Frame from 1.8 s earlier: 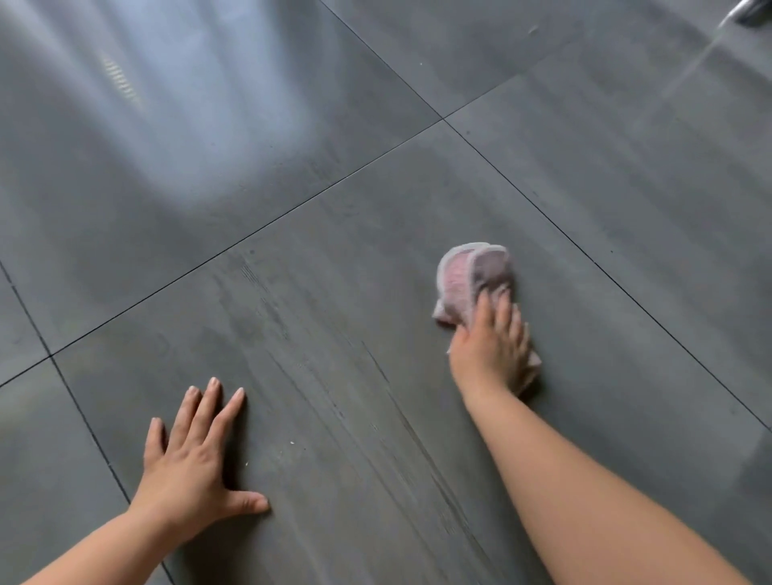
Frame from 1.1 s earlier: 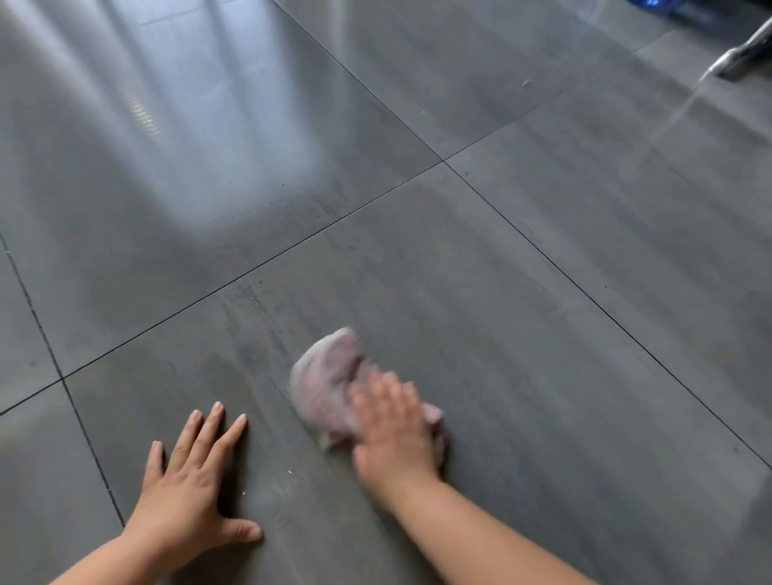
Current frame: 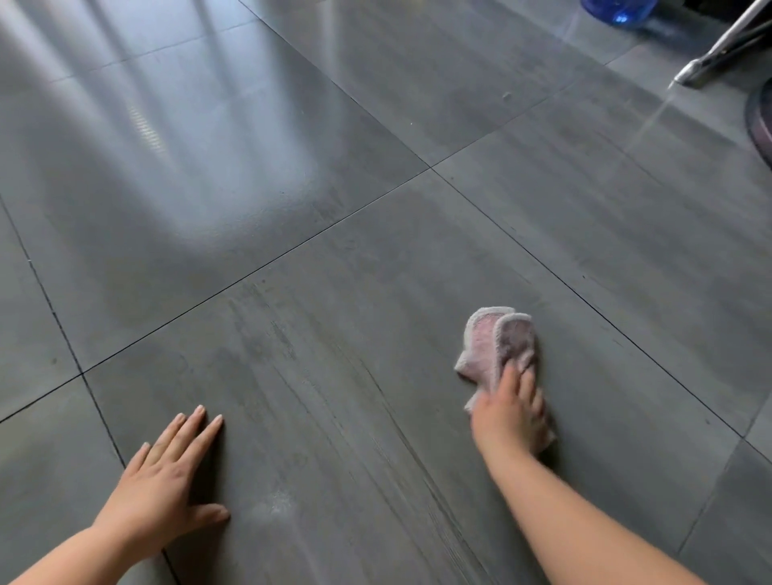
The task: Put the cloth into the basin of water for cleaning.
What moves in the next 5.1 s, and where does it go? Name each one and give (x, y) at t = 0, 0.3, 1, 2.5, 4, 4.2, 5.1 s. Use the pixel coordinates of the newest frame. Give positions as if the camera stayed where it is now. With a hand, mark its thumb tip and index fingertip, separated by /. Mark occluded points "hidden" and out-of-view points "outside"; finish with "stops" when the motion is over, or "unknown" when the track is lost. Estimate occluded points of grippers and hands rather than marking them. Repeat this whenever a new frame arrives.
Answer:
pink cloth with white trim: (498, 355) (394, 439) (517, 284) (446, 362) (320, 372) (217, 536) (741, 287)
left hand: (248, 502)/(201, 395) (324, 437)/(278, 395) (405, 353)/(353, 302) (343, 374)/(316, 313) (148, 436)/(143, 388) (152, 430)/(146, 386) outside
right hand: (487, 384)/(511, 353) (444, 512)/(425, 423) (504, 311)/(523, 284) (476, 423)/(470, 371) (317, 469)/(328, 431) (278, 546)/(270, 521) outside

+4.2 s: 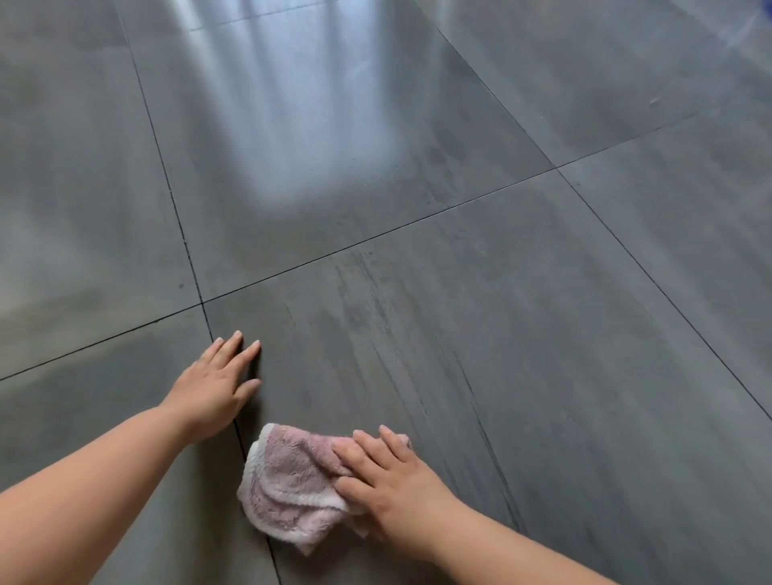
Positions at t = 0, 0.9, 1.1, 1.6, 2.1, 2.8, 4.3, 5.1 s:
pink cloth with white trim: (304, 485) outside hidden hidden outside (523, 162) (648, 227) (719, 240)
left hand: (258, 371)/(257, 329) (226, 245)/(262, 254) unknown
right hand: (358, 512)/(350, 485) outside unknown

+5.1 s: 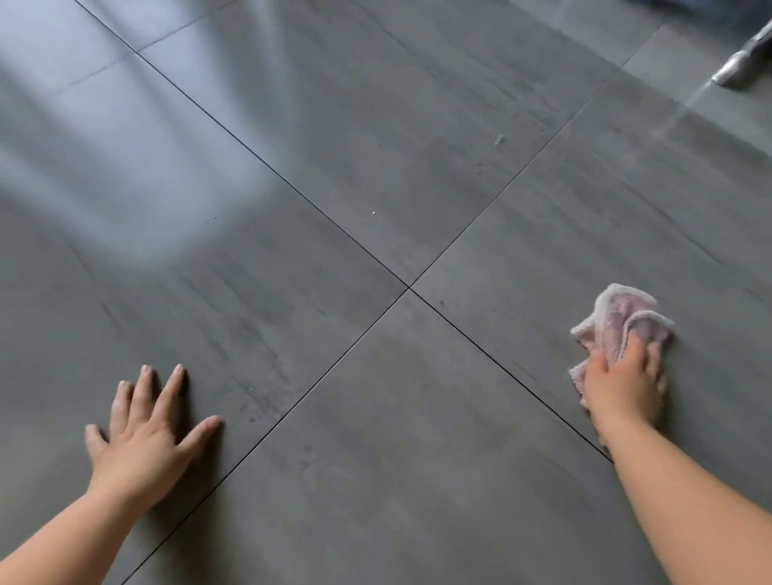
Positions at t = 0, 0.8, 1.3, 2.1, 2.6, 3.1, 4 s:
pink cloth with white trim: (620, 332) (322, 289) (406, 267) (440, 304) hidden hidden hidden
left hand: (218, 406)/(178, 359) (146, 425)/(106, 377) (124, 441)/(106, 376) (150, 425)/(111, 380) unknown
right hand: (597, 348)/(632, 326) (301, 327)/(325, 285) (391, 295)/(413, 270) (442, 328)/(445, 295) unknown

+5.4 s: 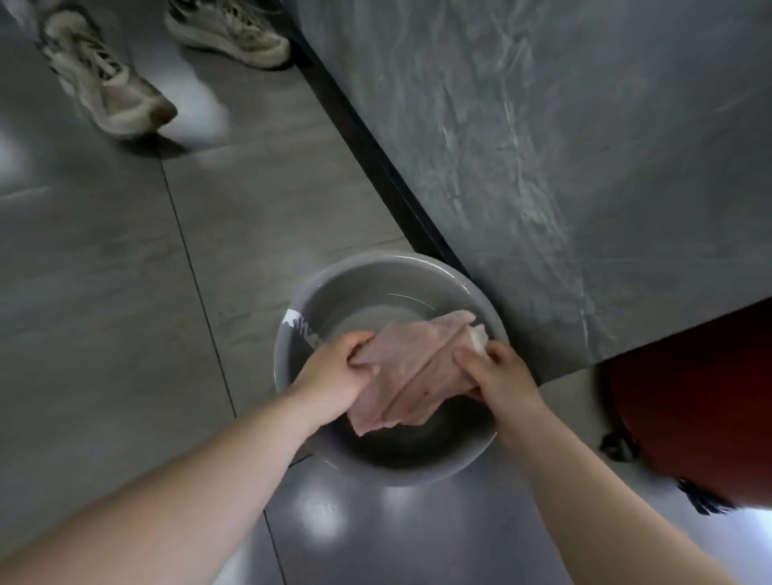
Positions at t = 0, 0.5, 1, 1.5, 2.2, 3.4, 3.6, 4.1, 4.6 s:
pink cloth with white trim: (414, 369) (385, 349) (380, 356) (397, 368) (429, 310) (406, 328) (385, 348) (375, 371) (419, 354)
left hand: (378, 361)/(378, 324) (373, 384)/(370, 340) (360, 324)/(356, 328) (381, 302)/(399, 315) (418, 219)/(470, 276) (393, 366)/(395, 284) (401, 290)/(385, 320) (367, 284)/(375, 321) (397, 357)/(410, 296)
right hand: (451, 349)/(455, 347) (386, 366)/(387, 332) (398, 338)/(395, 328) (403, 299)/(401, 320) (367, 354)/(417, 275) (405, 356)/(403, 357) (403, 371)/(413, 344) (357, 384)/(358, 391) (406, 384)/(407, 359)

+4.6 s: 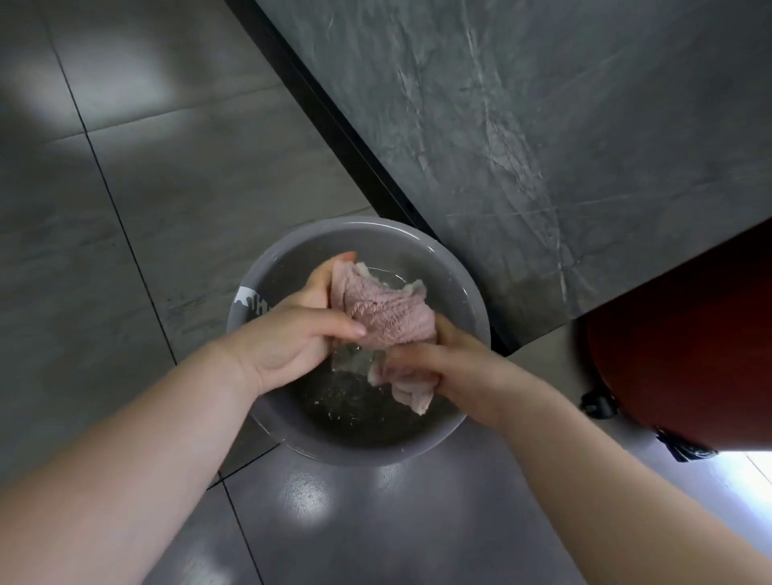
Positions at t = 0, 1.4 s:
pink cloth with white trim: (388, 323) (472, 430)
left hand: (363, 328)/(374, 259) (477, 347)/(469, 357)
right hand: (375, 358)/(377, 331) (478, 415)/(487, 377)

